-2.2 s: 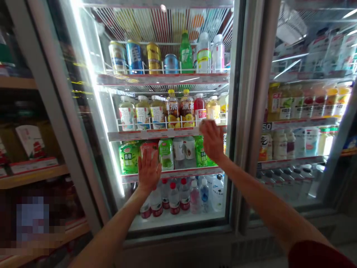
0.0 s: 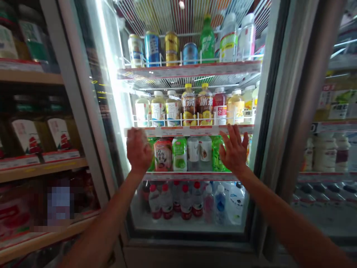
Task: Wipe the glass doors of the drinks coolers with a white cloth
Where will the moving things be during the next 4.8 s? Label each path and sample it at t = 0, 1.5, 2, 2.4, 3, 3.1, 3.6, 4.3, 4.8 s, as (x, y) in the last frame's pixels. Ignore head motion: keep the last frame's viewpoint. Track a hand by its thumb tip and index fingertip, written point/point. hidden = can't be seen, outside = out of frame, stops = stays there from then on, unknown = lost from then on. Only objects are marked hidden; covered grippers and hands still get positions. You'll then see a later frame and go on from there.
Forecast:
white cloth: (137, 136) (148, 116) (131, 134) (113, 145) (160, 150) (181, 164) (176, 158) (145, 120) (185, 128)
left hand: (152, 145)/(146, 131) (161, 127)/(156, 112) (143, 142)/(134, 129) (128, 150)/(116, 138) (163, 165)/(167, 154) (176, 173)/(185, 168) (172, 167)/(180, 161) (158, 130)/(153, 117) (185, 142)/(191, 131)

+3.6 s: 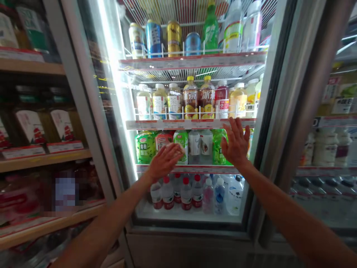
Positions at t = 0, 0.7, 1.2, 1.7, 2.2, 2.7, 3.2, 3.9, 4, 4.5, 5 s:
white cloth: (176, 150) (146, 112) (186, 121) (199, 142) (199, 162) (194, 140) (248, 136) (207, 157) (201, 160) (213, 165) (201, 157)
left hand: (173, 159)/(180, 153) (159, 123)/(153, 110) (185, 135)/(192, 124) (192, 154)/(204, 148) (190, 166)/(201, 164) (195, 156)/(193, 138) (178, 163)/(174, 148) (180, 170)/(173, 155) (178, 171)/(173, 157) (176, 177)/(172, 163) (165, 182)/(161, 168)
right hand: (222, 138)/(223, 122) (222, 138)/(223, 123) (223, 138)/(224, 123) (224, 138)/(224, 124) (223, 138)/(224, 123) (200, 152)/(194, 138) (237, 142)/(239, 128) (206, 168)/(205, 155) (202, 172)/(198, 160) (211, 175)/(208, 164) (196, 169)/(191, 157)

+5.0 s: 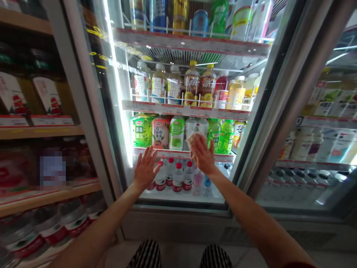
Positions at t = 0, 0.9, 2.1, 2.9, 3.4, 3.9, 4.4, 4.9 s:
white cloth: (196, 141) (132, 137) (156, 133) (198, 139) (212, 156) (241, 149) (256, 111) (257, 95)
left hand: (160, 163)/(157, 149) (119, 169)/(112, 155) (138, 155)/(135, 140) (175, 157)/(178, 144) (186, 160)/(190, 147) (193, 149)/(198, 136) (188, 124)/(193, 109) unknown
right hand: (191, 152)/(187, 141) (136, 152)/(122, 143) (160, 147)/(149, 137) (195, 152)/(190, 142) (210, 160)/(206, 150) (234, 155)/(242, 144) (241, 122)/(251, 106) (240, 109)/(254, 93)

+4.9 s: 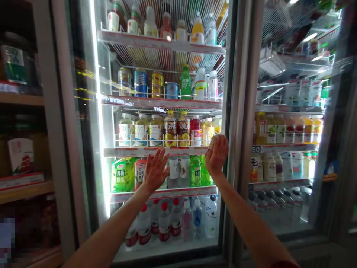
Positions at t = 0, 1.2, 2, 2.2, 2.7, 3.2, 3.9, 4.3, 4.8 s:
white cloth: (218, 142) (159, 126) (158, 142) (96, 142) (103, 142) (122, 142) (151, 152) (162, 147) (164, 147)
right hand: (209, 152)/(215, 141) (203, 140)/(211, 127) (191, 146)/(193, 133) stops

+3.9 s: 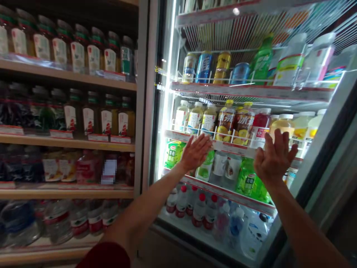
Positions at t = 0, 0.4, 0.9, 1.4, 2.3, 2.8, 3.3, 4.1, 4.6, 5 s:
white cloth: (206, 142) (219, 140) (222, 141) (206, 132) (187, 140) (187, 142) (160, 136) (214, 142) (224, 139) (231, 148)
left hand: (205, 152)/(210, 141) (216, 148)/(222, 136) (219, 149)/(227, 139) (207, 140)/(211, 129) (191, 147)/(191, 135) (191, 149)/(190, 137) (171, 140)/(165, 131) (217, 153)/(219, 138) (194, 149)/(191, 134) (195, 149)/(191, 135)

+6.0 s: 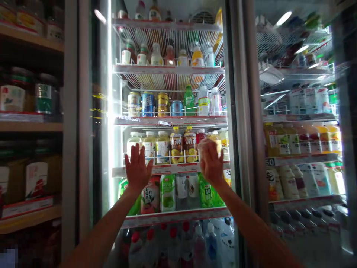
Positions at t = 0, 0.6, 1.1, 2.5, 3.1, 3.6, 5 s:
white cloth: (207, 147) (209, 130) (154, 126) (140, 172) (207, 153) (231, 173) (157, 200)
left hand: (153, 159)/(144, 145) (124, 156)/(113, 143) (98, 161)/(89, 148) (125, 172)/(120, 158) (156, 174)/(152, 160) (177, 189)/(178, 175) (127, 217)/(127, 200)
right hand: (204, 156)/(205, 143) (193, 139)/(200, 126) (148, 142)/(146, 126) (151, 178)/(139, 168) (200, 171)/(199, 158) (226, 187)/(224, 175) (164, 208)/(150, 202)

